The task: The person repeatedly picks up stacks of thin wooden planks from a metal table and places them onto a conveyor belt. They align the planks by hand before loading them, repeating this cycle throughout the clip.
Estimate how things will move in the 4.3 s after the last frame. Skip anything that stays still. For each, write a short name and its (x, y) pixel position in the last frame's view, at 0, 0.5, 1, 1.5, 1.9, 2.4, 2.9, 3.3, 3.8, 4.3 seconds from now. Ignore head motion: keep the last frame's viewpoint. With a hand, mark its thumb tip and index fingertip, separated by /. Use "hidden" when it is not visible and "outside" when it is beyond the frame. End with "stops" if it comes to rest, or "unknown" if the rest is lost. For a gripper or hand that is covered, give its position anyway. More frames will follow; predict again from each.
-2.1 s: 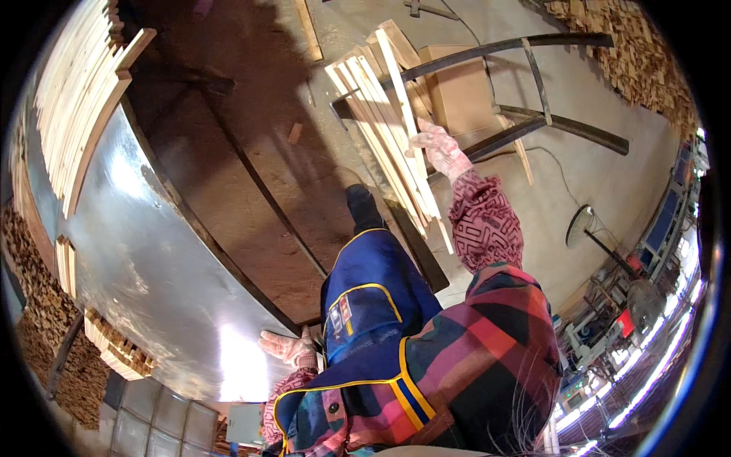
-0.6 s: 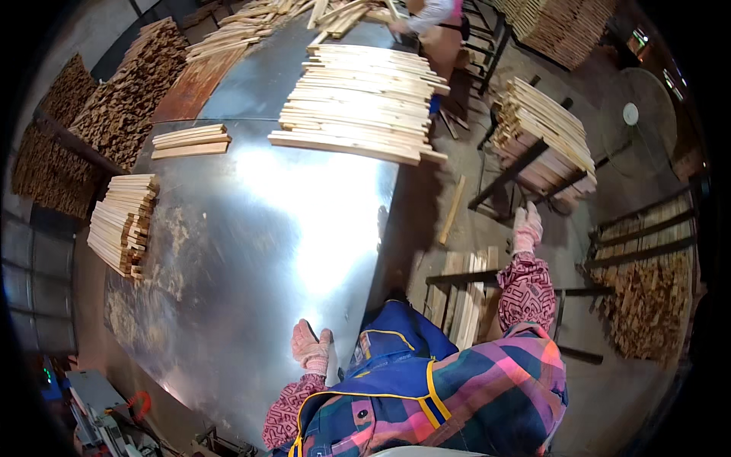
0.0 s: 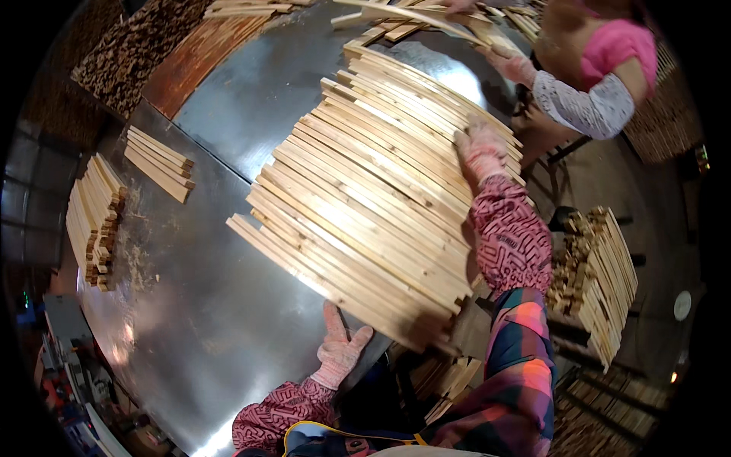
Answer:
large stack of thin wooden planks: (377, 194) (367, 207) (274, 341) (249, 382) (248, 376) (227, 382) (222, 372) (133, 398) (221, 411) (229, 415)
left hand: (370, 332)/(326, 306) (366, 321)/(331, 303) (224, 387)/(213, 381) (227, 419)/(214, 420) (303, 441)/(292, 434) (226, 378)/(218, 379) (231, 388)/(222, 375) (118, 429)/(112, 416) (190, 418)/(195, 404) (216, 428)/(211, 420)
right hand: (457, 132)/(472, 117) (471, 121)/(488, 124) (368, 283)/(403, 274) (314, 346)/(323, 328) (309, 351)/(325, 327) (252, 311)/(260, 287) (252, 332)/(256, 313) (109, 381)/(104, 355) (258, 401)/(238, 386) (249, 416)/(252, 387)

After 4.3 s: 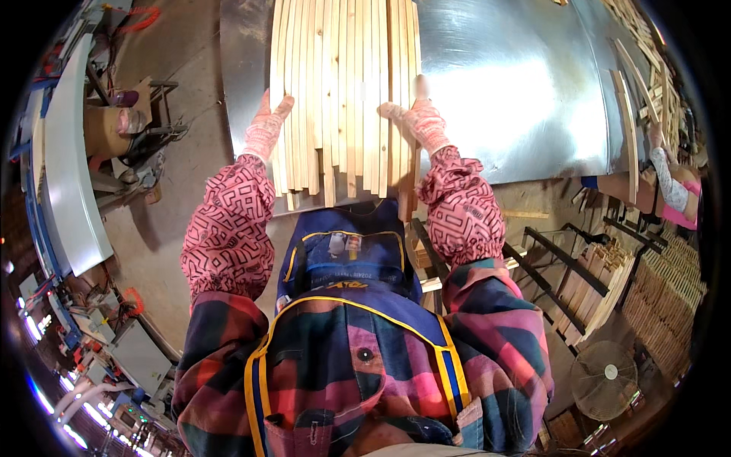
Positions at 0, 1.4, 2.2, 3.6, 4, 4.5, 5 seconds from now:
large stack of thin wooden planks: (343, 91) (349, 72) (348, 85) (350, 60) stops
thin pale wooden plank: hidden (486, 104) (465, 86) (512, 120) (483, 296) (435, 268) hidden
left hand: (291, 99)/(271, 94) (455, 150)/(429, 102) (286, 113)/(266, 105) (453, 279)/(466, 234) (419, 308)/(435, 285) (401, 273)/(408, 254) (258, 71)/(253, 60)
right hand: (384, 110)/(423, 85) (478, 128)/(486, 113) (423, 96)/(434, 80) (410, 277)/(456, 252) (453, 308)/(454, 309) (417, 270)/(420, 274) (462, 92)/(478, 84)

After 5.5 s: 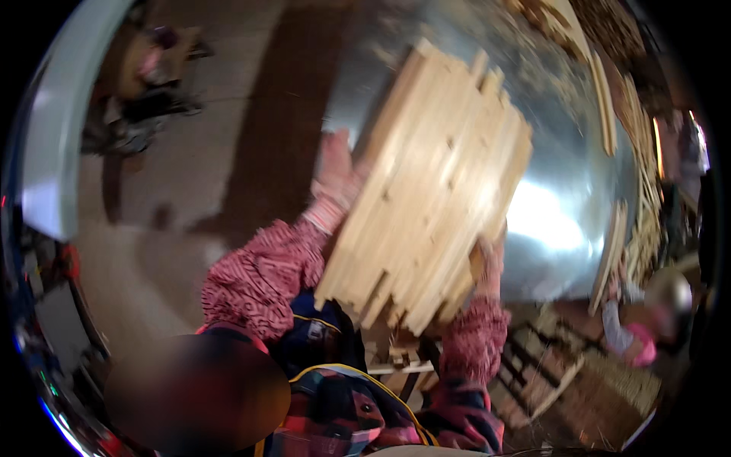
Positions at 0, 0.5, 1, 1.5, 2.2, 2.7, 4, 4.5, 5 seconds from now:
large stack of thin wooden planks: (428, 189) (394, 225) (229, 157) (113, 109) (79, 101) (84, 100) (95, 88) (84, 81) (74, 97)
left hand: (369, 164)/(337, 132) (342, 237)/(358, 232) (172, 181)/(201, 160) (85, 117)/(88, 105) (63, 117)/(62, 104) (80, 111)/(85, 92) (76, 107)/(76, 114) (53, 112)/(50, 114) (52, 161)/(55, 161)
right hand: (477, 235)/(497, 217) (438, 276)/(453, 255) (365, 205)/(384, 167) (137, 89)/(165, 56) (103, 91)/(113, 62) (105, 85)/(115, 67) (180, 93)/(211, 61) (119, 59)/(145, 38) (104, 72)/(120, 53)

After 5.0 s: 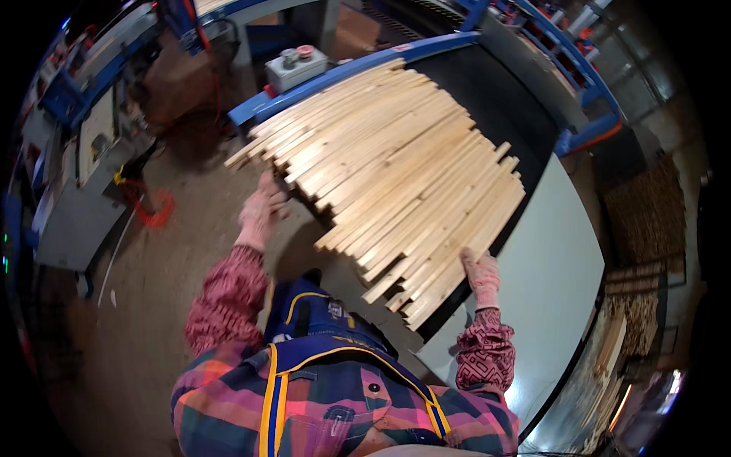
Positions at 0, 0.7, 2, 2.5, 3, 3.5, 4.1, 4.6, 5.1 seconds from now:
thin pale wooden plank: hidden hidden (547, 264) (525, 450) outside outside outside outside outside
left hand: (270, 179)/(274, 188) (298, 171)/(316, 152) (436, 320)/(438, 301) (474, 437)/(475, 432) (504, 455)/(504, 453) outside outside outside outside
right hand: (464, 255)/(479, 250) (496, 274)/(507, 283) (443, 367)/(445, 357) (472, 456)/(466, 452) outside outside outside outside outside

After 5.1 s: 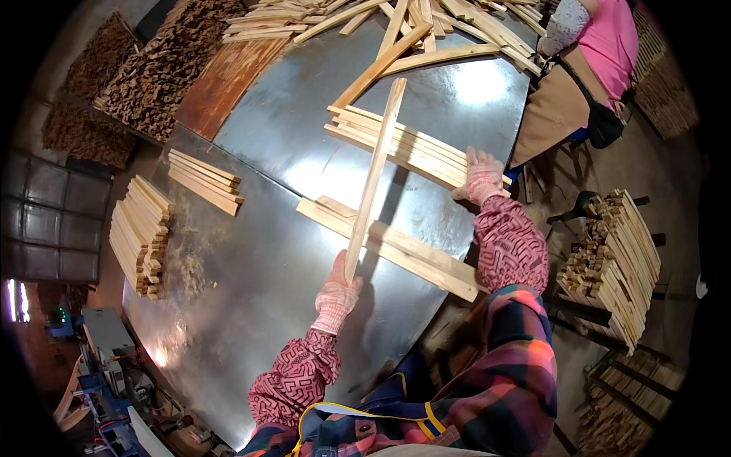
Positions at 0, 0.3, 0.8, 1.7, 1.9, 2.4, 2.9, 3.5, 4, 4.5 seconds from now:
thin pale wooden plank: (375, 177) (398, 153) (386, 218) hidden hidden hidden hidden hidden hidden hidden
small bundle of wooden planks: (413, 149) (422, 187) (445, 308) outside outside outside outside outside stops
left hand: (358, 278)/(340, 251) (375, 246)/(363, 216) (366, 281)/(345, 254) outside outside outside outside outside outside outside
right hand: (458, 196)/(473, 155) (470, 257)/(489, 211) (457, 403)/(435, 384) outside outside outside outside outside outside outside

